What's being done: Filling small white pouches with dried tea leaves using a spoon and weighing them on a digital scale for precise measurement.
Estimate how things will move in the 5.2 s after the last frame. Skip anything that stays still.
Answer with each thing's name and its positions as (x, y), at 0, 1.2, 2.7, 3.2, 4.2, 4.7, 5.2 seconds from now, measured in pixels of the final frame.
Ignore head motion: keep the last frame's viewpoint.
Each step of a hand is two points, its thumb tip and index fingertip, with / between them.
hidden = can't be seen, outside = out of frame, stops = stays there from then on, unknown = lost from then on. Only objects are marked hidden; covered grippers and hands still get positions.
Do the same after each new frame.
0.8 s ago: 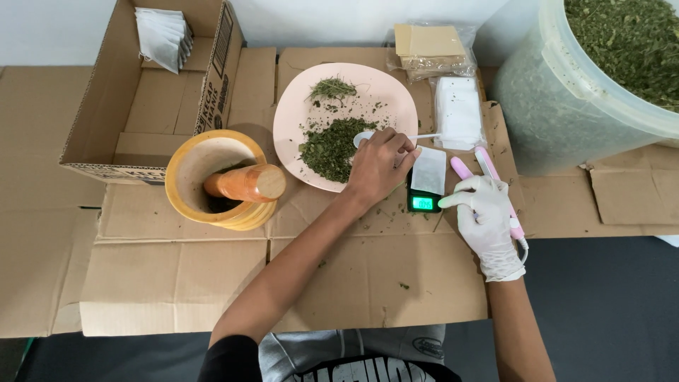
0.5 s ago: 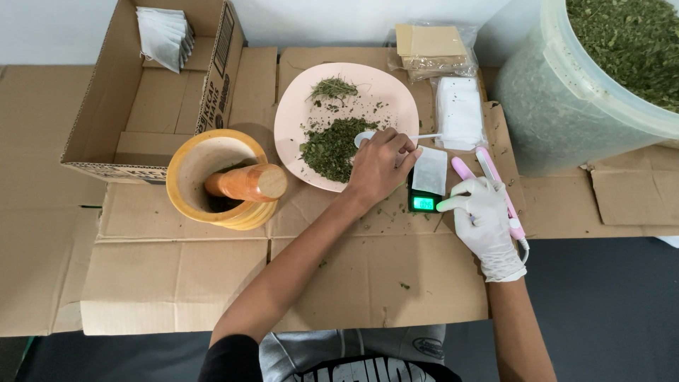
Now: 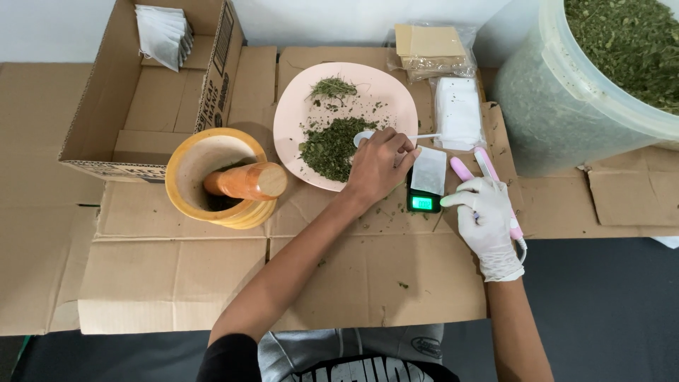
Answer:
small white tea pouch: (429, 171) (429, 171) (429, 171) (429, 171) (429, 171) (436, 156) (435, 146)
left hand: (411, 151)/(408, 153) (414, 150)/(411, 147) (418, 154)/(415, 138) (414, 152)/(415, 139) (416, 153)/(418, 143) (428, 153)/(415, 166) (425, 152)/(423, 150)
right hand: (463, 201)/(442, 208) (444, 170)/(454, 142) (449, 166)/(460, 146) (452, 160)/(464, 150) (433, 169)/(446, 150) (446, 160)/(457, 140) (435, 153)/(439, 147)

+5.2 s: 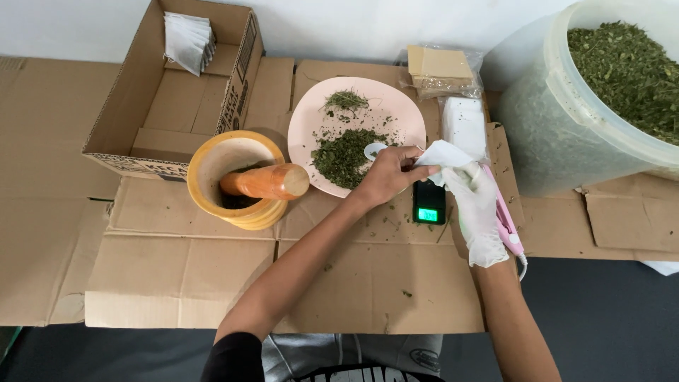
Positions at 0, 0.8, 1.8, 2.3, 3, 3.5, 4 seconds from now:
small white tea pouch: (443, 160) (438, 150) (375, 122) (369, 117) (366, 122) (375, 131) (378, 134)
white plastic spoon: (390, 152) hidden (390, 154) (400, 139) (405, 135) (421, 121) (399, 123)
left hand: (434, 166)/(432, 164) (426, 151)/(429, 156) (361, 121)/(370, 124) (376, 131)/(358, 103) (366, 135)/(374, 102) (371, 145)/(374, 113) (377, 149)/(376, 121)
right hand: (443, 167)/(447, 162) (450, 156)/(448, 155) (417, 153)/(420, 151) (427, 132)/(431, 132) (430, 126)/(428, 130) (459, 116)/(447, 118) (423, 108)/(441, 121)

